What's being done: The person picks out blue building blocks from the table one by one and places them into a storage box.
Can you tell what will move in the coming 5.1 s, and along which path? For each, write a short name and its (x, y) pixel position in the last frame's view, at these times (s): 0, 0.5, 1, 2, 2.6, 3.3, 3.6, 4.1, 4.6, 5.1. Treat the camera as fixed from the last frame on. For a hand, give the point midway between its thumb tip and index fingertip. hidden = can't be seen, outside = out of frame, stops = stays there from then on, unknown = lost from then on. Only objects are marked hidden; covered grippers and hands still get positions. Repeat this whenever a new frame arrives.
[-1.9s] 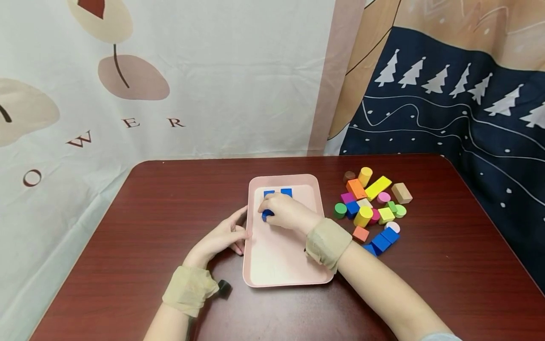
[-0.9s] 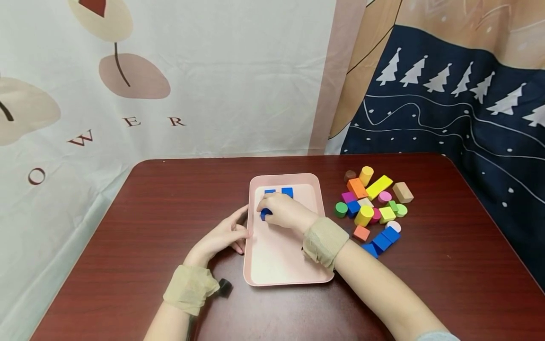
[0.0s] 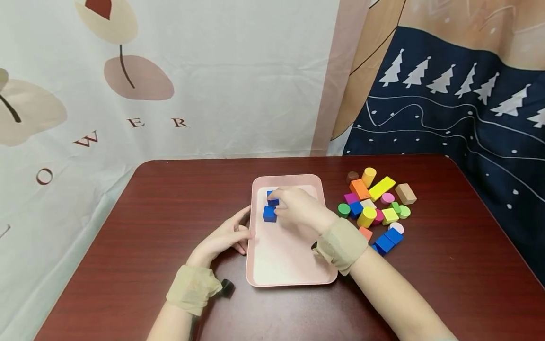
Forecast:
right hand: (264, 206) (284, 199) (306, 189) (337, 197) (341, 207) (342, 211) (343, 210) (342, 209) (341, 208) (341, 204)

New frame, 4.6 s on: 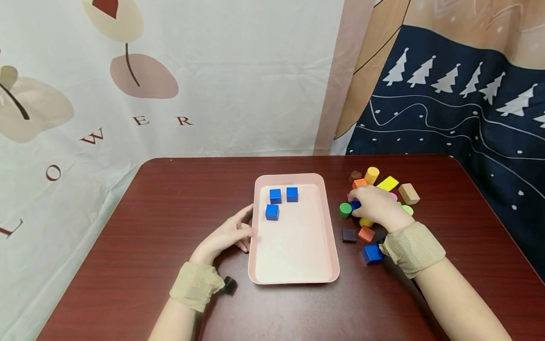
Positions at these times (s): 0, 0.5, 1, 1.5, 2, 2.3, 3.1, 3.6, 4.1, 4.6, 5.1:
blue cube block: (356, 206) (357, 202) (355, 198) (349, 192) (338, 190) (329, 190) (309, 185) (305, 184) (304, 185) (304, 188) (303, 191)
right hand: (343, 207) (344, 203) (343, 199) (336, 192) (324, 190) (315, 191) (296, 186) (292, 186) (292, 186) (292, 188) (291, 191)

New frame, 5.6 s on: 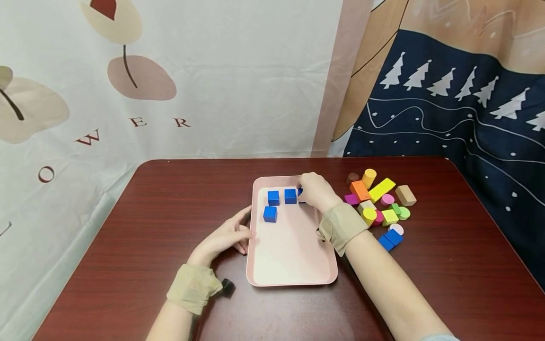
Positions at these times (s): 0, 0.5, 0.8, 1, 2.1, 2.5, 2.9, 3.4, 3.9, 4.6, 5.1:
right hand: (289, 194) (288, 195) (289, 195) (289, 193) (302, 189) (323, 191) (341, 204) (353, 235) (356, 252) (357, 259) (360, 258)

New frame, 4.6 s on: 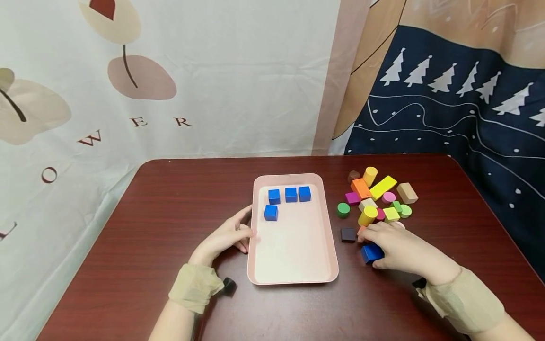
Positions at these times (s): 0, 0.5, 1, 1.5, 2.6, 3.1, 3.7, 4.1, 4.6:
blue cube block: (371, 253) (371, 253) (371, 252) (369, 252) (351, 235) (341, 220) (325, 205) (315, 198) (303, 195)
right hand: (358, 257) (361, 257) (361, 257) (360, 256) (341, 238) (330, 223) (314, 207) (305, 202) (292, 197)

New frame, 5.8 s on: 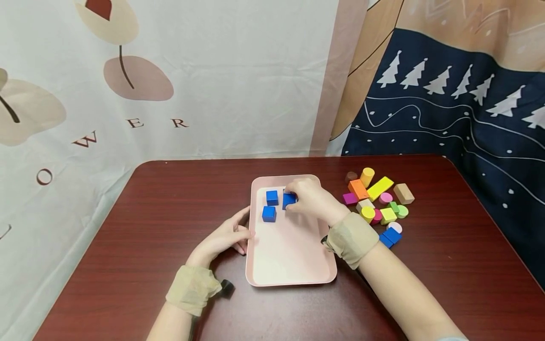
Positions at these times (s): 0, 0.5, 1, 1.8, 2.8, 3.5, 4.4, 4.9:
right hand: (277, 203) (276, 205) (275, 208) (275, 211) (274, 210) (277, 207) (305, 209) (335, 212)

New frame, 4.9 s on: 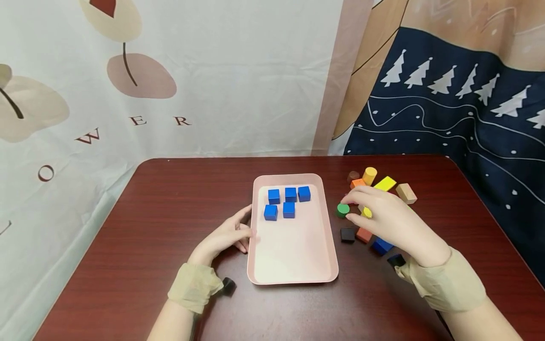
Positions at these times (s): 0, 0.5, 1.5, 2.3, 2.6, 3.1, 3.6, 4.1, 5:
blue cube block: (382, 246) (382, 246) (382, 246) (384, 246) (383, 246) (383, 246) (383, 246) (379, 245) (358, 227)
right hand: (338, 212) (355, 222) (370, 246) (372, 252) (372, 251) (373, 250) (373, 250) (368, 248) (346, 228)

